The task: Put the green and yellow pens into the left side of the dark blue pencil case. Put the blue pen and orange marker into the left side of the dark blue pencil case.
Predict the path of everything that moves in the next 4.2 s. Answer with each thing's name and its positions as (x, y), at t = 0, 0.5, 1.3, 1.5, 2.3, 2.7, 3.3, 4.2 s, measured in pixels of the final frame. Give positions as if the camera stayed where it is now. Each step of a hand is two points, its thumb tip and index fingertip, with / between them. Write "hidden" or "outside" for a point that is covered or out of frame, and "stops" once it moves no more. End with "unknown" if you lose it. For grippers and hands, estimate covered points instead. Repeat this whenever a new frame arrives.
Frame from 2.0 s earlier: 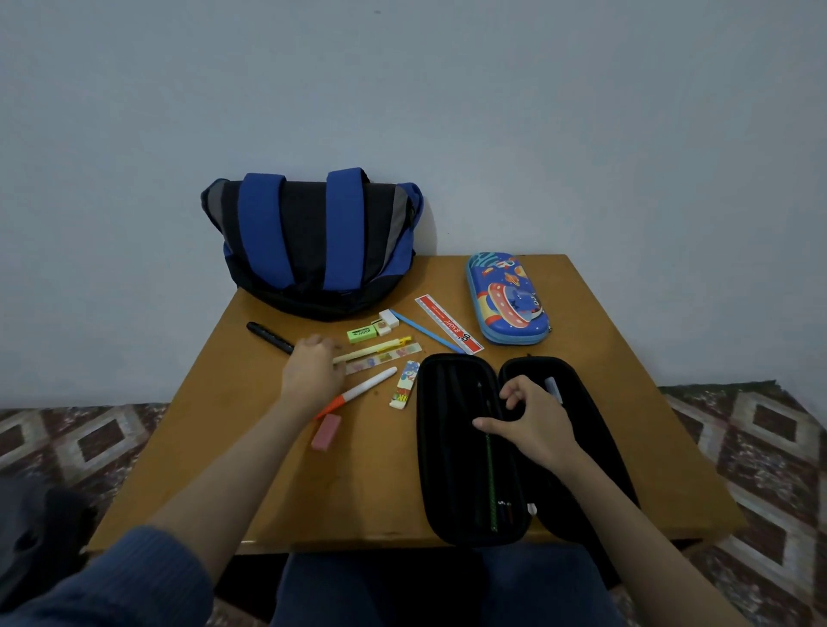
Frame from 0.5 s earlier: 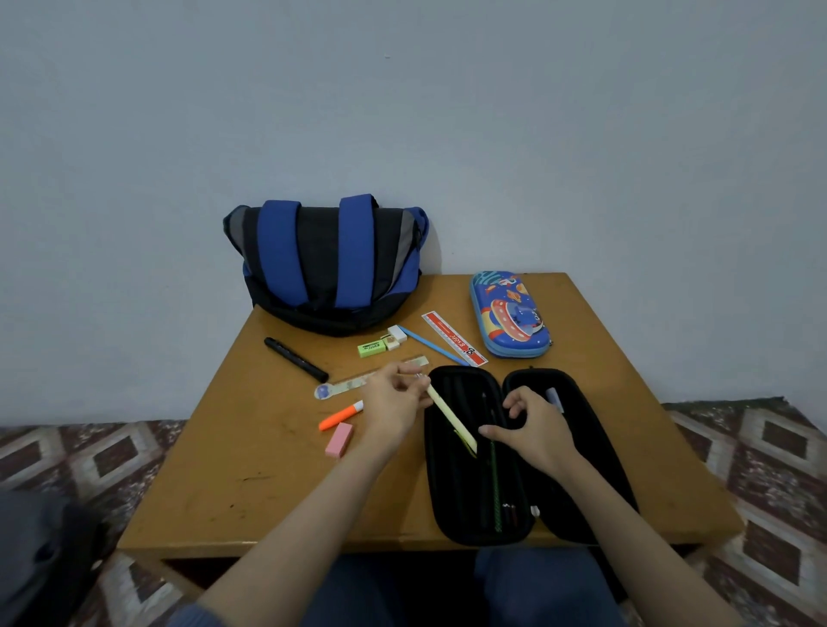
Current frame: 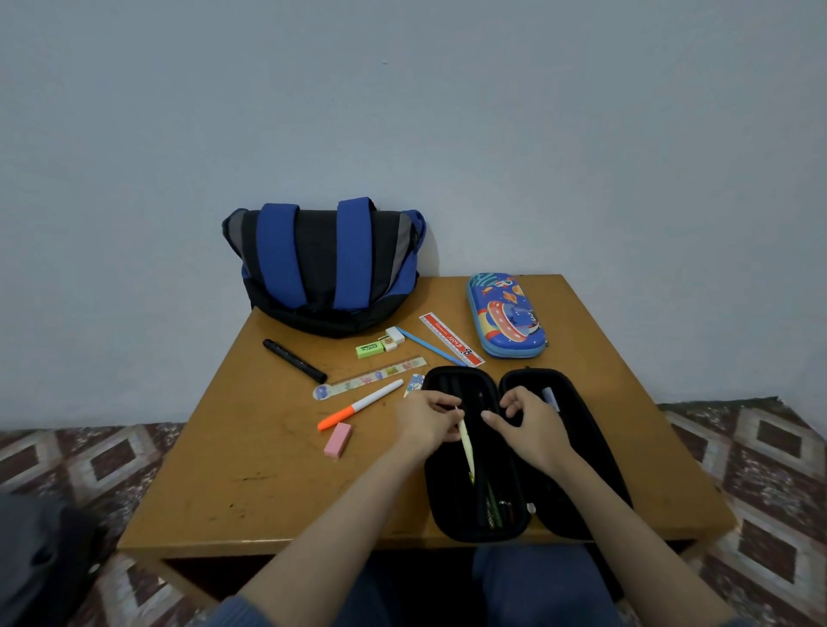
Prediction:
yellow pen: (465, 443) (470, 473) (489, 477) stops
blue pen: (432, 346) (432, 346) (432, 346) (432, 346) (432, 346) (444, 353) (427, 349) (457, 432)
left hand: (457, 412)/(457, 403) (478, 436)/(469, 449) (479, 445)/(459, 416) (413, 401)/(407, 396) (364, 360)/(363, 358) (445, 340)/(436, 330) (423, 353)/(412, 348) (468, 447)/(461, 441)
right hand: (482, 411)/(501, 407) (493, 406)/(501, 408) (474, 426)/(500, 409) stops

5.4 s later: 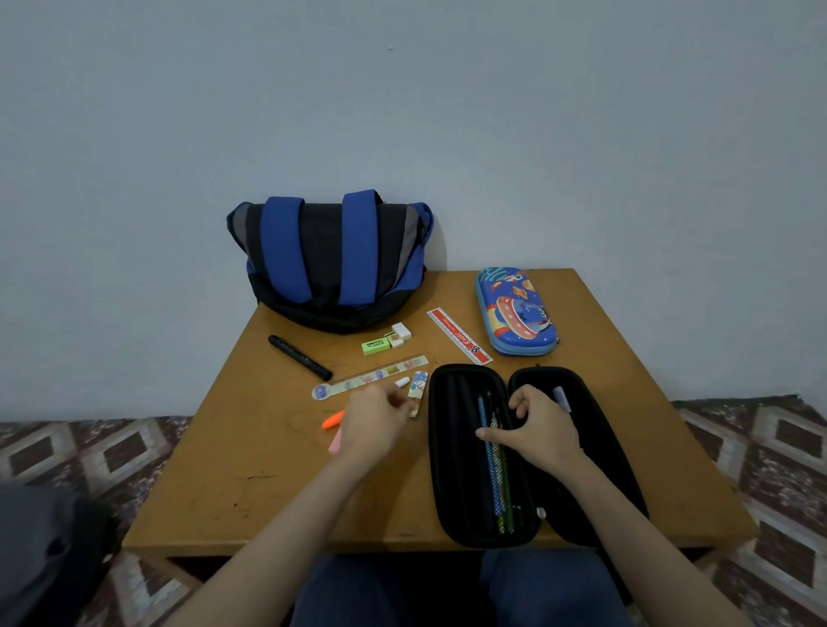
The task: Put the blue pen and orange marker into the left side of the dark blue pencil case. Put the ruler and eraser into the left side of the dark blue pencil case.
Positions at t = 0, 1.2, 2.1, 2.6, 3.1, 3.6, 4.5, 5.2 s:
orange and white marker: (346, 414) (413, 386) (472, 455) (475, 436) (474, 452) (473, 466) stops
left hand: (409, 396)/(410, 395) (402, 357)/(388, 335) (463, 424)/(462, 411) (478, 443)/(475, 446) (473, 442)/(461, 393) (359, 402)/(342, 381) (304, 417)/(292, 401) (313, 395)/(298, 369)
right hand: (476, 430)/(509, 408) (476, 429)/(510, 410) (486, 407)/(509, 410) (502, 394)/(510, 412) (492, 404)/(510, 409) (490, 371)/(500, 383) (382, 371)/(381, 363) (387, 368)/(391, 358)

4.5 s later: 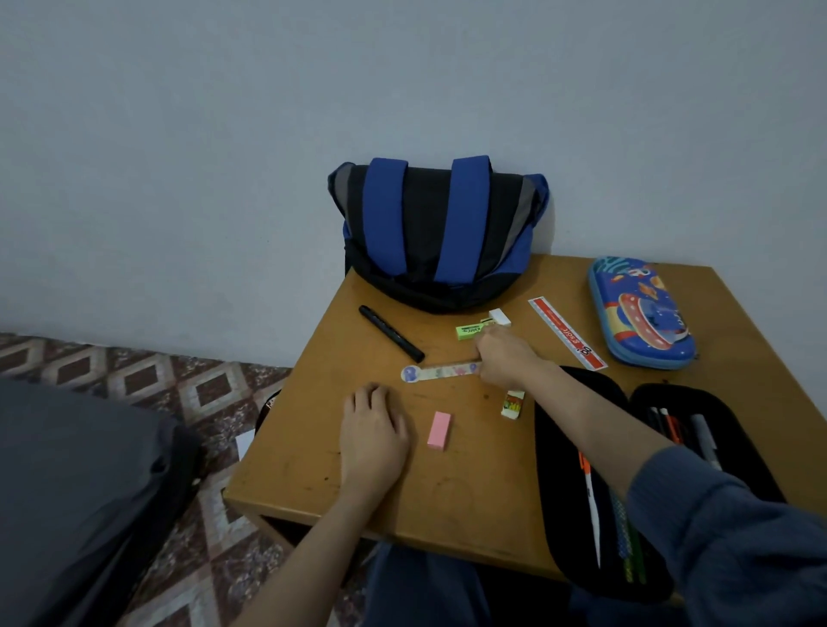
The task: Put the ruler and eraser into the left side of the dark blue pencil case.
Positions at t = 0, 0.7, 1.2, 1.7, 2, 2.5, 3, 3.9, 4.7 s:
clear patterned ruler: (461, 370) (462, 369) (467, 372) (468, 355) (510, 332) (627, 394) (608, 412) (554, 471) (554, 471)
left hand: (396, 399)/(383, 379) (406, 376)/(390, 346) (421, 377)/(397, 349) (408, 344)/(382, 328) (427, 312)/(409, 303) (581, 465)/(555, 443) (563, 448)/(559, 454) (545, 437)/(550, 442) (426, 389)/(426, 382)
right hand: (478, 360)/(475, 351) (484, 359)/(489, 348) (512, 369)/(529, 375) (489, 345)/(479, 336) (529, 321)/(522, 329) (628, 388)/(633, 405) (622, 421)/(612, 426) (577, 458)/(571, 442) (576, 342)/(584, 341)

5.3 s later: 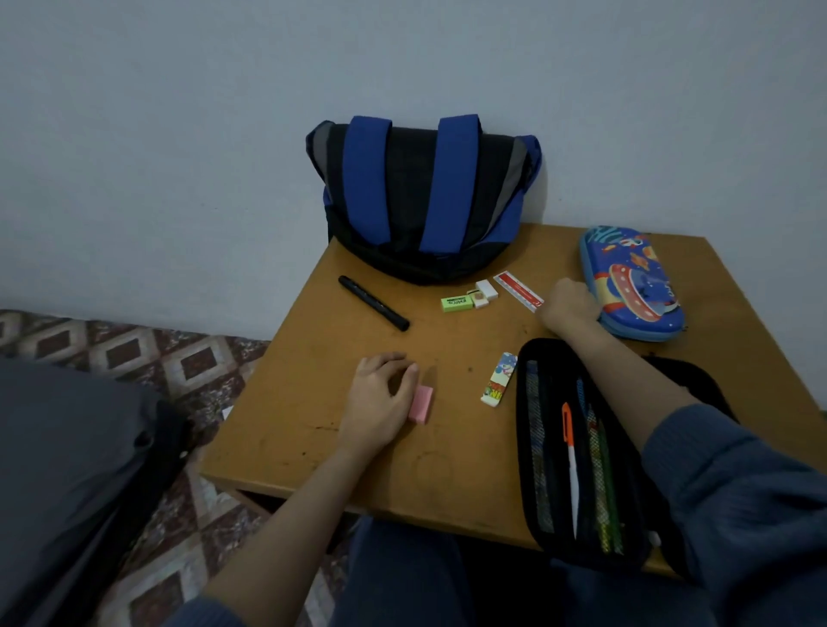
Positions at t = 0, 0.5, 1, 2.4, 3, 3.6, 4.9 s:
red and white ruler: (532, 301) (534, 300) (524, 321) (464, 311) (575, 394) (613, 397) (555, 453)
green eraser: (456, 303) (456, 303) (439, 317) hidden (427, 320) stops
small white eraser: (486, 288) (486, 288) (468, 319) (458, 348) stops
white eraser with yellow-green sleeve: (477, 299) (477, 299) (466, 331) (465, 363) stops
left hand: (413, 360)/(411, 357) (416, 362)/(413, 357) (420, 370)/(415, 352) (411, 319)/(395, 306) (503, 328)/(494, 331) (544, 420)/(537, 439) (423, 367)/(430, 370)
right hand: (541, 309)/(560, 297) (540, 308)/(554, 304) (541, 316)/(532, 314) (509, 297)/(524, 295) (573, 392)/(558, 381) (617, 395)/(608, 389) (541, 380)/(544, 380)

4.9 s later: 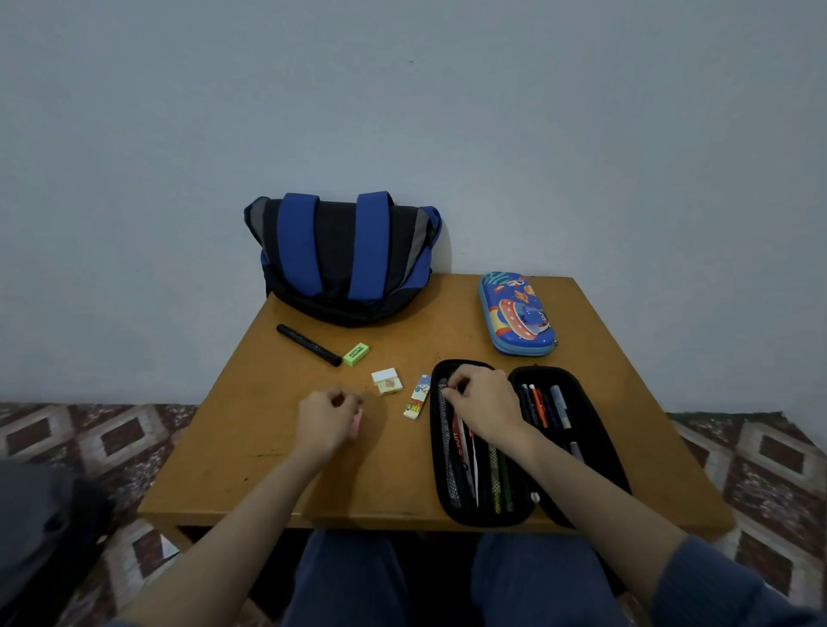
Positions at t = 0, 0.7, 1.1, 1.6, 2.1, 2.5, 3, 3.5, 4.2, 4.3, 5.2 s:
black marker: (309, 345) (309, 345) (308, 343) (306, 346) (417, 336) (494, 352) (477, 388) (455, 417) (454, 439) (454, 439) hidden
left hand: (352, 390)/(360, 394) (283, 406)/(274, 385) (277, 406)/(274, 386) (279, 408)/(276, 387) (280, 408)/(275, 392) (411, 388)/(400, 399) (447, 428)/(448, 437) (452, 423)/(452, 432) (390, 394)/(399, 403) (374, 387)/(382, 393) (325, 413)/(323, 389)
right hand: (447, 388)/(450, 389) (367, 367)/(365, 370) (330, 354)/(336, 344) (328, 348)/(334, 342) (435, 295)/(433, 300) (500, 314)/(516, 301) (490, 350)/(495, 341) (460, 408)/(460, 398) (452, 420)/(448, 390) (454, 417)/(450, 392) (401, 413)/(427, 378)

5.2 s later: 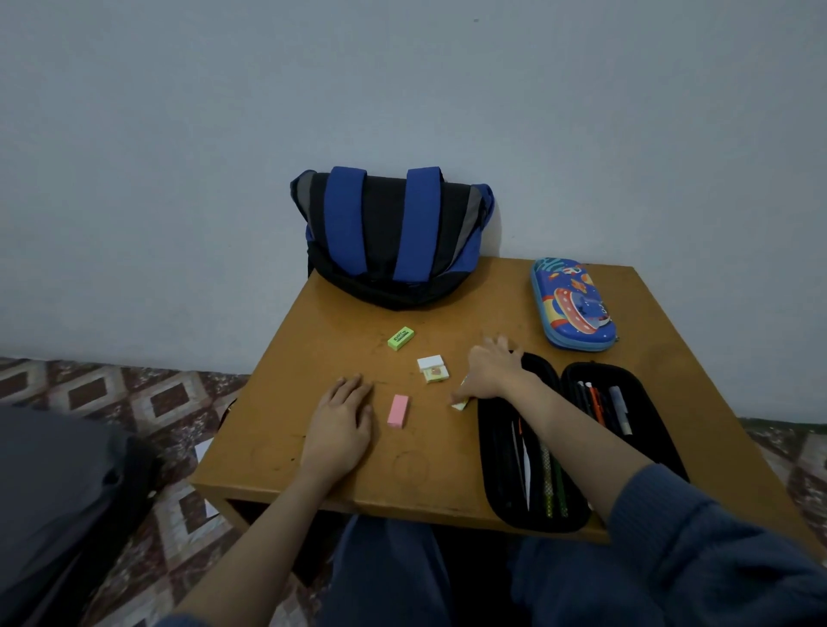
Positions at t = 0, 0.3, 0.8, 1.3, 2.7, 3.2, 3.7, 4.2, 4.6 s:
long cartoon-printed eraser: (461, 398) (458, 379) (538, 367) (525, 407) (520, 463) stops
pink eraser: (398, 410) (398, 410) (398, 410) (398, 410) (398, 410) (398, 410) (396, 416) (527, 372) (514, 411)
left hand: (370, 398)/(367, 372) (370, 399)/(368, 373) (398, 377)/(386, 372) (503, 431)/(498, 447) (370, 394)/(375, 372) (343, 411)/(353, 372) (348, 403)/(354, 375) (452, 399)/(446, 401) (494, 418)/(491, 426)
right hand: (448, 404)/(474, 368) (442, 387)/(456, 347) (551, 345)/(546, 342) (534, 384)/(533, 384) (489, 363)/(484, 369) (387, 410)/(409, 391) (390, 416)/(391, 398) (533, 364)/(531, 359) (518, 396)/(515, 395)

